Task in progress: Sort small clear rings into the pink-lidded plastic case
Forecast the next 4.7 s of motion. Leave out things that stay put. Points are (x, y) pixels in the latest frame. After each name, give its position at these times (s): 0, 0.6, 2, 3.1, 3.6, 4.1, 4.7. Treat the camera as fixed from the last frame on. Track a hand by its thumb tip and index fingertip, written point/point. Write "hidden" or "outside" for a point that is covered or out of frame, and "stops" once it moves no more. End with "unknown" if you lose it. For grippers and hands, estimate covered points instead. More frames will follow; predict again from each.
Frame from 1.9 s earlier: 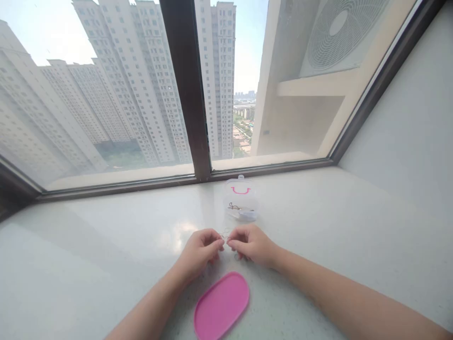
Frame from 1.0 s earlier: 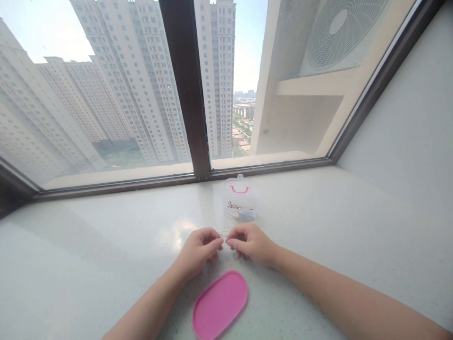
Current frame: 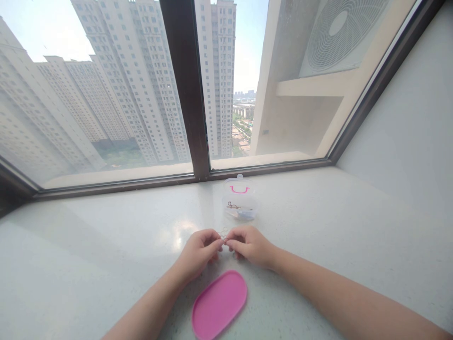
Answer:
pink oval tray lid: (219, 305) (219, 305) (242, 215) (238, 203) (233, 207) (228, 213) (228, 214)
clear plastic case with pink handle: (241, 207) (241, 207) (241, 207) (241, 206) (234, 210) (227, 214) (228, 218)
small dark elastic ring: (224, 241) hidden (195, 224) (204, 225) (214, 231) hidden hidden
left hand: (224, 240)/(222, 248) (225, 245)/(222, 253) (196, 221)/(188, 232) (204, 223)/(198, 236) (213, 230)/(210, 241) (221, 245)/(225, 251) (218, 233)/(219, 240)
right hand: (227, 244)/(227, 249) (229, 242)/(236, 254) (245, 225)/(237, 207) (237, 215)/(229, 205) (240, 217)/(224, 209) (235, 225)/(220, 220) (236, 242)/(235, 237)

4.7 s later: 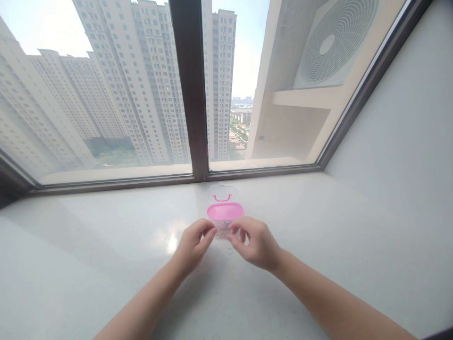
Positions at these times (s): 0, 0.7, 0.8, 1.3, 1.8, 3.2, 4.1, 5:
small dark elastic ring: hidden hidden hidden (225, 246) (226, 243) (223, 237) (221, 240) (221, 240)
left hand: (215, 229)/(215, 236) (224, 243)/(219, 250) (223, 244)/(219, 251) (223, 248)/(221, 254) (221, 242)/(220, 247) (219, 238)/(214, 244) stops
right hand: (232, 237)/(231, 233) (226, 247)/(227, 254) (226, 248)/(226, 254) (229, 247)/(223, 252) (233, 244)/(230, 247) (231, 239)/(234, 243) (226, 244)/(229, 248) (226, 246)/(229, 249)

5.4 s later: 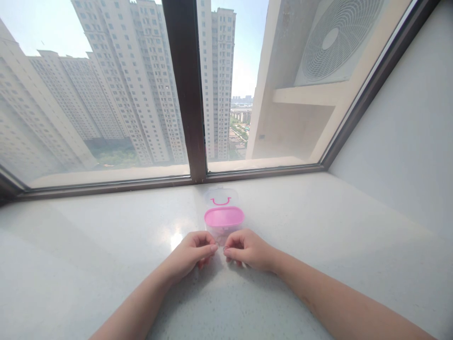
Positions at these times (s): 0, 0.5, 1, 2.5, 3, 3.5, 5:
left hand: (218, 247)/(213, 252) (218, 247)/(213, 251) (218, 247)/(213, 252) (218, 248)/(213, 252) (219, 248)/(214, 253) (222, 258)/(217, 260) (216, 251)/(218, 254)
right hand: (224, 254)/(229, 257) (224, 255)/(228, 257) (224, 255)/(228, 258) (225, 253)/(228, 258) (226, 252)/(229, 256) (227, 254)/(225, 263) (228, 251)/(215, 241)

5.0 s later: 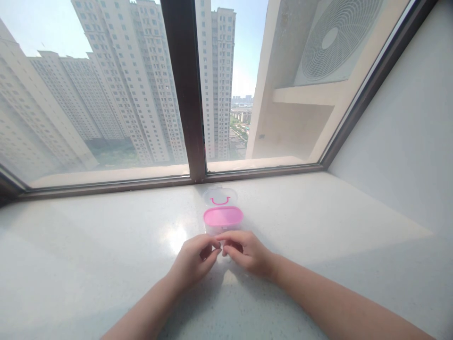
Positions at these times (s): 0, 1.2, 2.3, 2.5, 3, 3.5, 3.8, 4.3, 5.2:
small dark elastic ring: (221, 248) (220, 248) (238, 218) stops
left hand: (215, 250)/(217, 253) (216, 247)/(219, 247) (217, 249)/(218, 243) (217, 250)/(218, 243) (215, 242)/(215, 241) (196, 227)/(197, 232) (190, 225)/(189, 230) (184, 243)/(184, 248) (224, 251)/(216, 252)
right hand: (227, 250)/(214, 240) (224, 252)/(225, 253) (242, 222)/(242, 223) (241, 221)/(241, 224) (244, 220)/(238, 220) (232, 259)/(223, 253) (232, 261)/(232, 265) (229, 264)/(228, 268) (221, 252)/(225, 251)

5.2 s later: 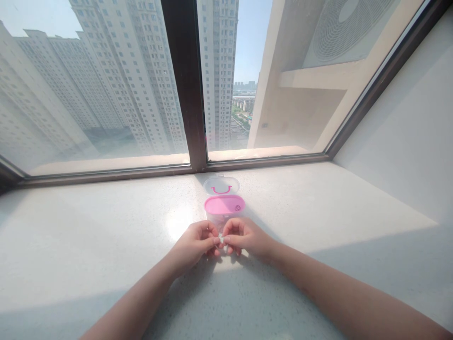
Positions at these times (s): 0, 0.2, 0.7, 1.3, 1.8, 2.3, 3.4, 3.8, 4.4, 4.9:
left hand: (225, 239)/(217, 239) (226, 241)/(223, 240) (225, 241)/(222, 248) (223, 238)/(220, 245) (217, 230)/(213, 236) (218, 234)/(214, 240) (218, 233)/(214, 238) (217, 233)/(214, 238) (216, 231)/(213, 235) (216, 229)/(211, 233)

